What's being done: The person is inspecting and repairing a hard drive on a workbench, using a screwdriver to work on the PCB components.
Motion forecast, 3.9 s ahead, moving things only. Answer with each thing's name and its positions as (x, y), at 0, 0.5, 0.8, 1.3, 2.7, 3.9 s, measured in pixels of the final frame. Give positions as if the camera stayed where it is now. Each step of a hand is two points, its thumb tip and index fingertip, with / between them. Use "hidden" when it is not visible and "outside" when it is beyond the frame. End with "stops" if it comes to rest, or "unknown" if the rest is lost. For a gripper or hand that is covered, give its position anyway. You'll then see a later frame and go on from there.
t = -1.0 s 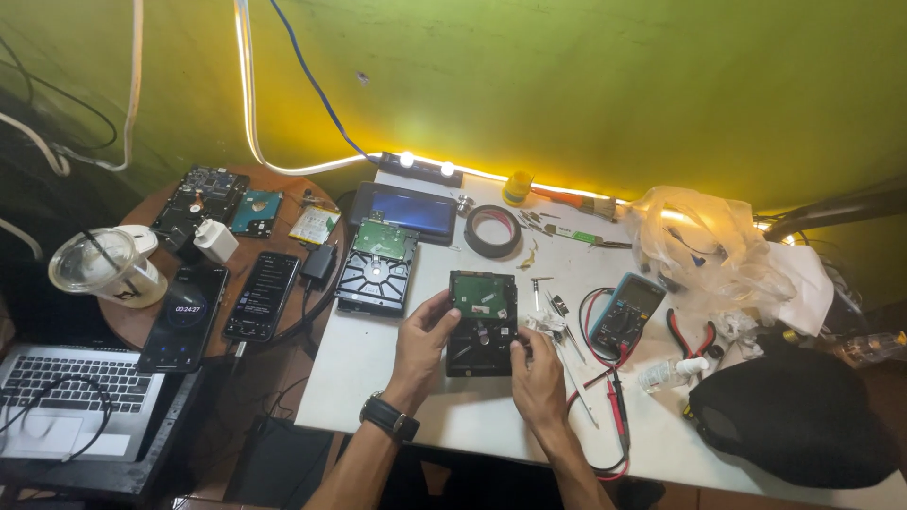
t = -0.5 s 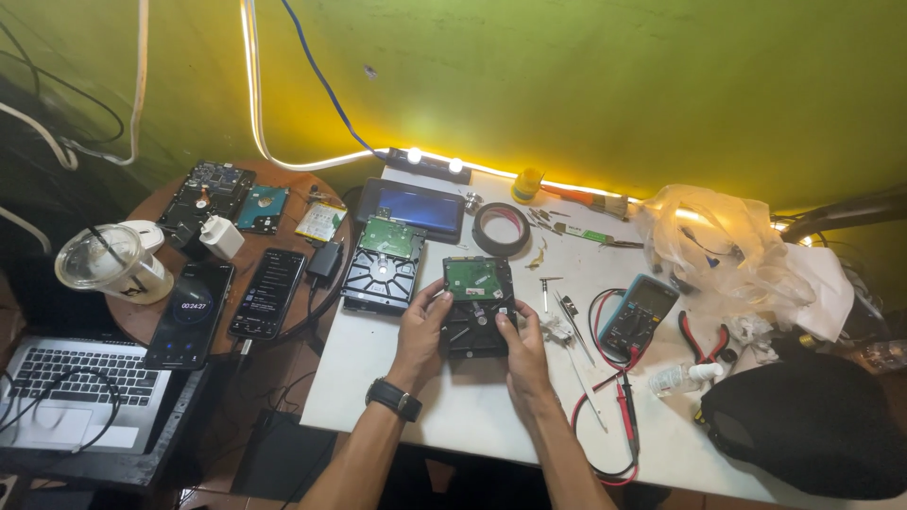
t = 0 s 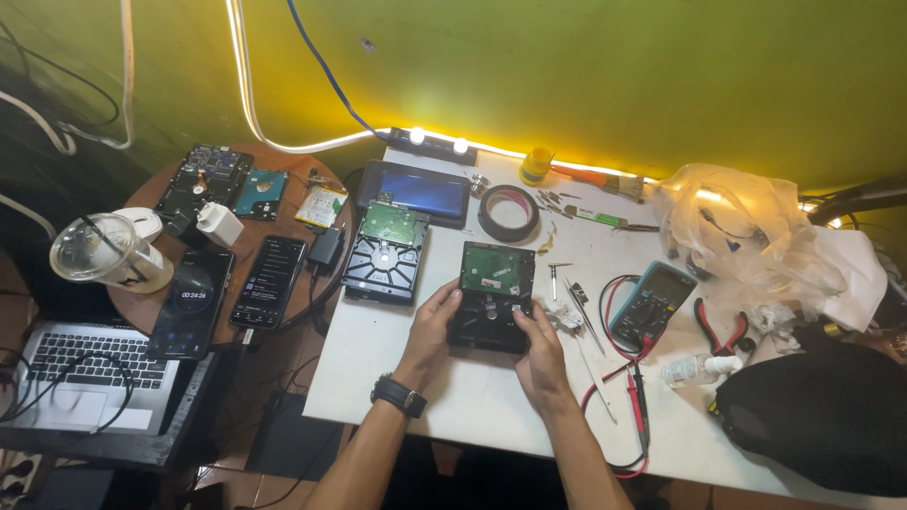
black hard drive with green circuit board: (493, 296) (488, 299) (487, 299) (490, 291) (470, 274) (468, 273)
left hand: (458, 288)/(467, 273) (472, 297)/(469, 276) (472, 300)/(468, 275) (475, 331)/(454, 289) (453, 313)/(448, 290) (449, 326)/(456, 322)
right hand: (519, 313)/(514, 296) (503, 320)/(506, 293) (501, 318)/(505, 294) (505, 307)/(513, 287) (498, 290)/(496, 284) (492, 308)/(492, 306)

